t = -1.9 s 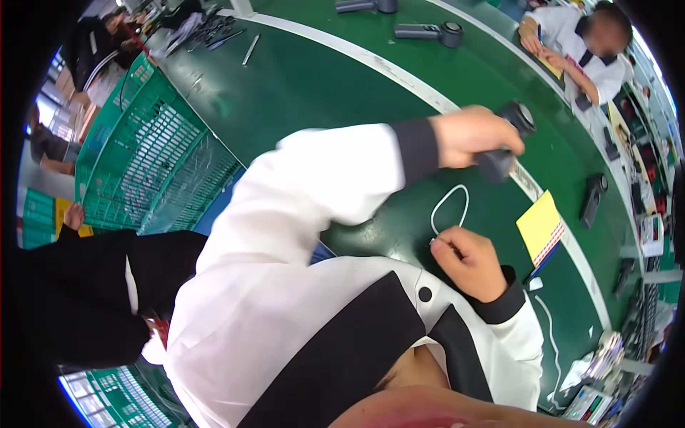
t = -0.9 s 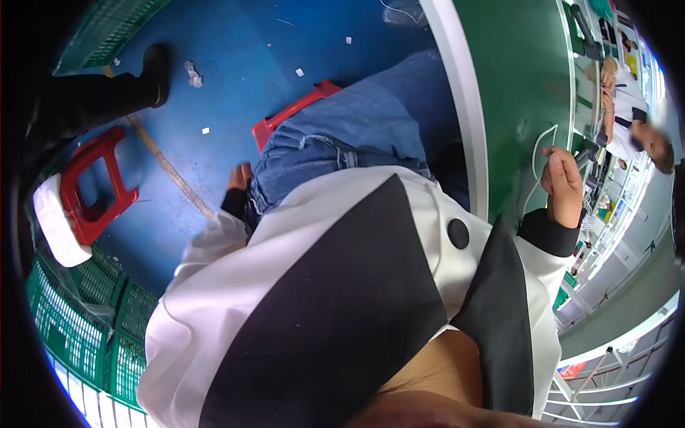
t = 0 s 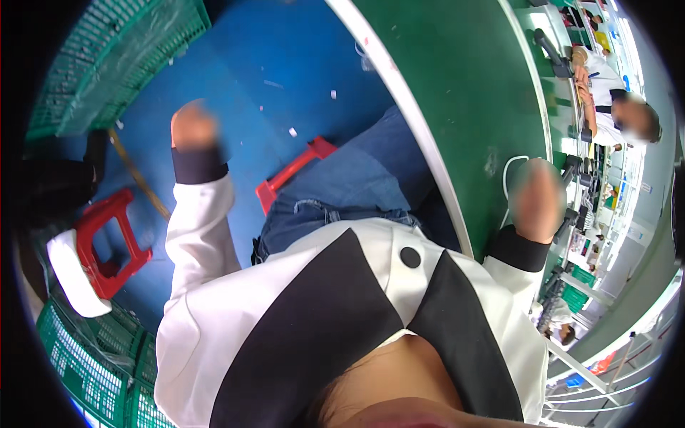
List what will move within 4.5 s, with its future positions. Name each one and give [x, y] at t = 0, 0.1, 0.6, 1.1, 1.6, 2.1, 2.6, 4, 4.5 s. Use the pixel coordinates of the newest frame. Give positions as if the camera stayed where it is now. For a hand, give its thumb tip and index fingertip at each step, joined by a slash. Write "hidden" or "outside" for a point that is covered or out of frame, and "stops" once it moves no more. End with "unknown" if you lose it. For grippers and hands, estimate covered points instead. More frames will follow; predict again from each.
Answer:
dark gray handheld fan: [593, 68] [593, 68] [593, 68] [570, 85] [555, 37] [572, 61] [578, 169] [592, 233] [597, 243]
dark gray handheld fan: outside outside outside outside [562, 23] [578, 42] [602, 141] [598, 205] [572, 164]
white charging cable: [510, 180] [507, 173] [516, 163] [515, 162] [502, 167] [501, 170] [505, 180] [524, 184] [530, 189]
left hand: [206, 118]/[202, 108] [216, 83]/[225, 72] [533, 44]/[537, 32] [542, 71]/[529, 50] [523, 18]/outside [548, 50]/[535, 30] [487, 132]/[485, 105] [545, 152]/[547, 133] [539, 145]/[534, 118]
right hand: [545, 168]/[531, 162] [533, 167]/[520, 164] [511, 171]/[495, 169] [511, 175]/[496, 176] [506, 184]/[493, 185] [507, 183]/[496, 185] [504, 182]/[505, 204] [548, 193]/[535, 173] [543, 203]/[534, 172]

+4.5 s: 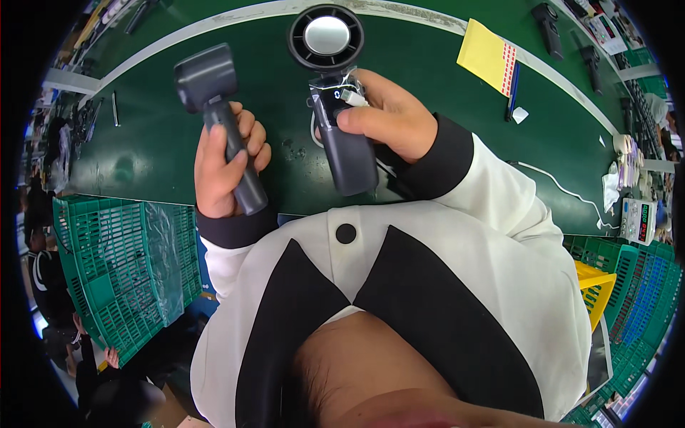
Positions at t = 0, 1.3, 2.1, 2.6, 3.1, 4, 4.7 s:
dark gray handheld fan: [337, 102] [327, 107] [320, 113] [339, 108] [332, 110] [304, 88] [304, 88]
dark gray handheld fan: [222, 126] [266, 119] [263, 121] [285, 109] [248, 112] [214, 100] [214, 100]
white charging cable: [317, 128] [352, 79] [344, 99] [332, 115] [323, 127] [373, 100] hidden
left hand: [227, 141]/[241, 98] [279, 152]/[263, 97] [281, 150]/[260, 98] [303, 125]/[282, 93] [271, 128]/[251, 104] [175, 130]/[162, 121] [183, 148]/[171, 127]
right hand: [339, 119]/[323, 96] [341, 86]/[317, 108] [326, 118]/[320, 115] [346, 106]/[341, 96] [347, 113]/[339, 96] [355, 113]/[358, 102] [406, 178]/[397, 160]

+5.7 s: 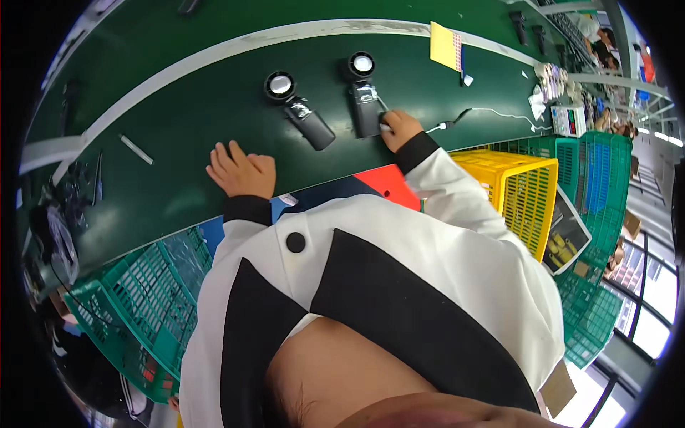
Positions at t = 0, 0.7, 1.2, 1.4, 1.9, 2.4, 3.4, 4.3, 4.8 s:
dark gray handheld fan: [365, 94] [345, 88] [350, 72] [337, 66] [289, 101] [289, 86] [288, 80] stops
dark gray handheld fan: [300, 110] [309, 79] [288, 69] [276, 74] [130, 164] [98, 160] [106, 173] stops
dark gray handheld fan: [188, 5] [188, 5] [188, 5] [188, 5] [188, 5] [188, 5] [220, 53] [224, 123] [229, 119]
white charging cable: [384, 120] [361, 145] hidden hidden hidden hidden [336, 101] [340, 108] [338, 106]
left hand: [251, 157]/[232, 143] [322, 98]/[294, 83] [292, 90]/[289, 72] [279, 96]/[276, 76] [148, 172]/[138, 170] [106, 159]/[93, 157] [221, 67]/[226, 49] [232, 140]/[232, 110] [237, 140]/[236, 108]
right hand: [383, 128]/[387, 115] [343, 103]/[343, 106] [345, 92]/[339, 85] [337, 91]/[329, 85] [297, 115]/[303, 110] [293, 100]/[298, 97] [319, 88]/[324, 89] [319, 81]/[325, 82] [318, 81]/[323, 83]

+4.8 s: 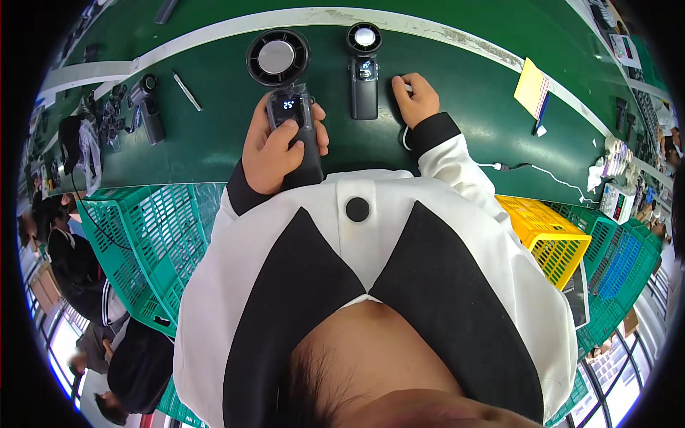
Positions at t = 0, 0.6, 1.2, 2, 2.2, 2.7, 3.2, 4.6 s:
dark gray handheld fan: [289, 107] [305, 103] [314, 92] [333, 75] [334, 74] [332, 71] [334, 71] [334, 64]
dark gray handheld fan: [167, 11] [167, 11] [167, 11] [167, 11] [167, 11] [167, 11] [167, 11] outside
white charging cable: [407, 112] [405, 114] [406, 114] [401, 131] [399, 135] [401, 133] [402, 130] [415, 120]
left hand: [293, 128]/[301, 93] [308, 128]/[315, 92] [316, 109]/[319, 88] [337, 93]/[327, 68] [336, 92]/[324, 68] [329, 90]/[328, 67] [330, 90]/[319, 67] outside
right hand: [395, 80]/[399, 83] [393, 80]/[398, 82] [392, 82]/[396, 84] [359, 83]/[378, 80] [362, 81]/[378, 81] [361, 83]/[378, 82] [363, 86]/[378, 84] [415, 70]/[409, 81]

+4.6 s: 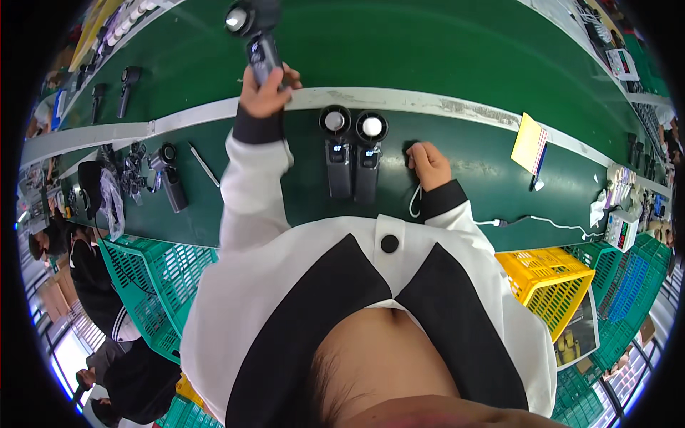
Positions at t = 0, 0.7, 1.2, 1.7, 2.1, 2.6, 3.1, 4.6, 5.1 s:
dark gray handheld fan: [260, 48] [247, 318] [265, 318] [281, 283] [279, 256] [281, 224] [309, 158] stops
dark gray handheld fan: [127, 91] [127, 91] [127, 91] [127, 91] [127, 91] [127, 91] [127, 91] [172, 73] [180, 199]
left hand: [280, 68]/[280, 60] [274, 240]/[258, 193] [281, 248]/[268, 201] [288, 235]/[281, 194] [289, 225]/[283, 186] [286, 209]/[284, 176] [311, 163]/[299, 137] [215, 72]/[211, 70] [224, 180]/[216, 153]
right hand: [415, 146]/[409, 155] [417, 134]/[412, 144] [417, 132]/[411, 141] [417, 134]/[410, 143] [417, 136]/[410, 145] [417, 135]/[410, 144] [418, 139]/[411, 147] [430, 146]/[423, 153] [422, 139]/[416, 145]

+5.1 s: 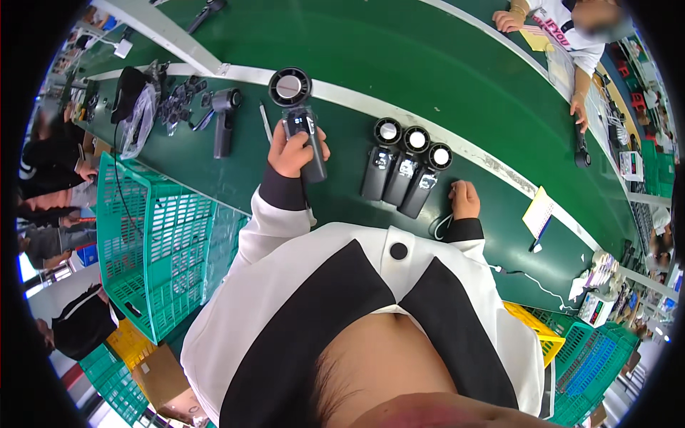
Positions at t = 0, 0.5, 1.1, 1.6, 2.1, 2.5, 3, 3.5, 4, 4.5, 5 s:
dark gray handheld fan: [302, 124] [327, 196] [345, 205] [342, 186] [345, 168] [353, 153] stops
dark gray handheld fan: [205, 15] [205, 15] [205, 15] [205, 15] [205, 15] [205, 15] [205, 15] [240, 2] outside [308, 70] [379, 200]
white charging cable: [442, 224] [442, 220] [442, 219] [441, 222] [441, 224] [439, 225] [448, 227] [444, 231] [440, 235] [435, 239] [437, 231]
left hand: [304, 142]/[305, 117] [321, 185]/[322, 163] [329, 198]/[333, 171] [328, 191]/[333, 167] [335, 179]/[336, 164] [344, 169]/[341, 157] [294, 107]/[293, 100] [239, 16]/[225, 16] [277, 7]/[269, 7] [303, 114]/[317, 84] [340, 189]/[338, 148]
right hand: [459, 183]/[452, 186] [459, 178]/[451, 181] [458, 177]/[450, 181] [458, 179]/[450, 182] [457, 181]/[450, 182] [452, 185]/[447, 188] [464, 193]/[458, 193] [460, 209]/[463, 209] [459, 227]/[466, 232] [442, 207]/[446, 210] [437, 208]/[441, 206]

